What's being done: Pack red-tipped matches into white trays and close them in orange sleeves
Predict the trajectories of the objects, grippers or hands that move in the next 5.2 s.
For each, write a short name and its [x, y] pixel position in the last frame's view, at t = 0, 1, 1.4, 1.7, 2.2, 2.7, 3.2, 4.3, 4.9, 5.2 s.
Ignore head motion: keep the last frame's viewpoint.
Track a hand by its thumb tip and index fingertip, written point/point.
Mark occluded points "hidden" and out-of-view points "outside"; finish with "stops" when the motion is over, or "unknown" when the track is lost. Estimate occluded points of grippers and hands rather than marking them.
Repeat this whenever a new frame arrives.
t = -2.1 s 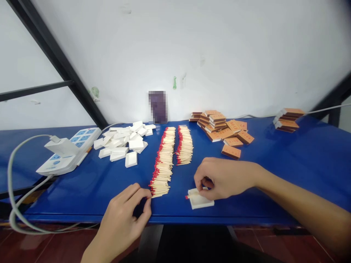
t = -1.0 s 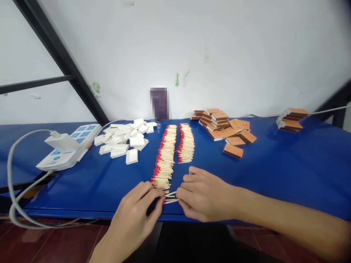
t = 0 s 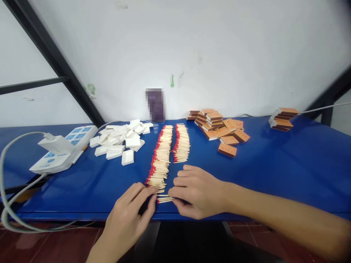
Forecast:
left hand: [153, 196]/[158, 191] [148, 195]/[156, 196] [149, 199]/[161, 191] [149, 203]/[163, 191] [147, 201]/[160, 192] [149, 196]/[157, 188] stops
right hand: [175, 199]/[179, 200] [174, 203]/[171, 201] [175, 203]/[171, 202] [175, 203]/[173, 203] [174, 197]/[173, 196] [174, 200]/[174, 199] [175, 201]/[171, 200] [181, 212]/[172, 210] [178, 209]/[170, 205] [174, 206]/[171, 198]

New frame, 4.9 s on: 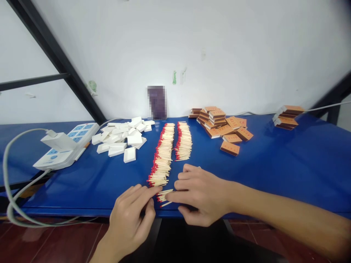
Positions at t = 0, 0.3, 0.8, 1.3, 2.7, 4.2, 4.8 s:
left hand: [150, 198]/[162, 191] [150, 195]/[160, 188] [149, 196]/[160, 186] [152, 203]/[164, 194] [159, 205]/[164, 193] [163, 202]/[165, 196] [164, 199]/[165, 198]
right hand: [180, 207]/[173, 202] [176, 204]/[173, 196] [171, 200]/[176, 197] [171, 200]/[176, 197] [173, 197]/[179, 195] [173, 198]/[180, 196] [173, 197]/[183, 196]

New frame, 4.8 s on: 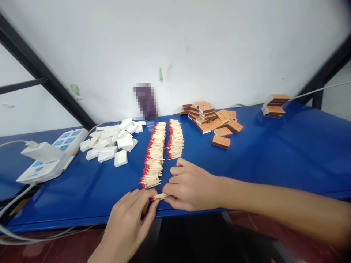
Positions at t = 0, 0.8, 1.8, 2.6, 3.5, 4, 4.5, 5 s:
white matchbox tray: hidden hidden [187, 174] [187, 174] [187, 174] [190, 174] [183, 189] [169, 200]
small bunch of red-tipped matches: [160, 197] [160, 195] [184, 170] [186, 174] [188, 174] [189, 174] [184, 191] [170, 205]
left hand: [157, 201]/[158, 199] [156, 199]/[159, 199] [166, 192]/[165, 190] [160, 196]/[160, 202] [174, 175]/[174, 178] [187, 185]/[186, 170] [179, 195]/[179, 194] [161, 212]/[164, 204]
right hand: [166, 197]/[176, 195] [167, 197]/[179, 196] [192, 172]/[194, 173] [195, 172]/[193, 173] [197, 165]/[196, 167] [193, 167]/[193, 168] [187, 187]/[185, 184] [177, 201]/[172, 208]

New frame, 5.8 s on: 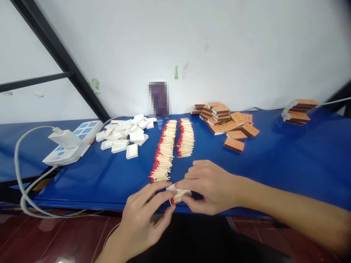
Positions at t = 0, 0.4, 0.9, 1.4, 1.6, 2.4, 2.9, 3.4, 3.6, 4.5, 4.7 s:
white matchbox tray: [179, 194] [177, 190] [174, 189] [174, 189] [174, 190] [182, 188] [184, 187] stops
small bunch of red-tipped matches: [179, 197] [177, 197] [173, 194] [173, 193] [174, 193] [182, 191] [185, 190] stops
left hand: [169, 203]/[176, 196] [167, 200]/[176, 195] [163, 202]/[169, 184] [152, 190]/[158, 181] [153, 190]/[160, 181] [155, 191]/[160, 185] stops
right hand: [185, 197]/[182, 194] [186, 201]/[182, 198] [188, 202]/[185, 201] [183, 197]/[180, 191] [181, 201]/[166, 186] [189, 195]/[169, 185] [192, 198]/[168, 183] [184, 204]/[168, 182] [183, 204]/[168, 182] [182, 199]/[170, 182] [183, 200]/[172, 183]

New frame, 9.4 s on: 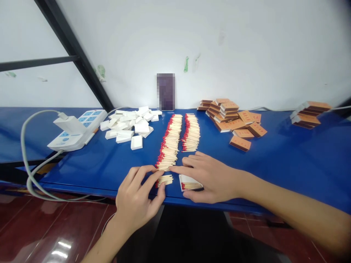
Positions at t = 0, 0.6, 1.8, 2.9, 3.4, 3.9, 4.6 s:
left hand: [160, 181]/[164, 172] [159, 181]/[163, 175] [159, 181]/[164, 175] [161, 185]/[166, 177] [163, 187]/[168, 185] [167, 182]/[164, 188] [162, 180]/[167, 183]
right hand: [184, 195]/[171, 171] [185, 194]/[171, 172] [185, 195]/[173, 177] [185, 194]/[174, 178] [186, 193]/[173, 174] [191, 198]/[175, 175] [190, 197]/[176, 178]

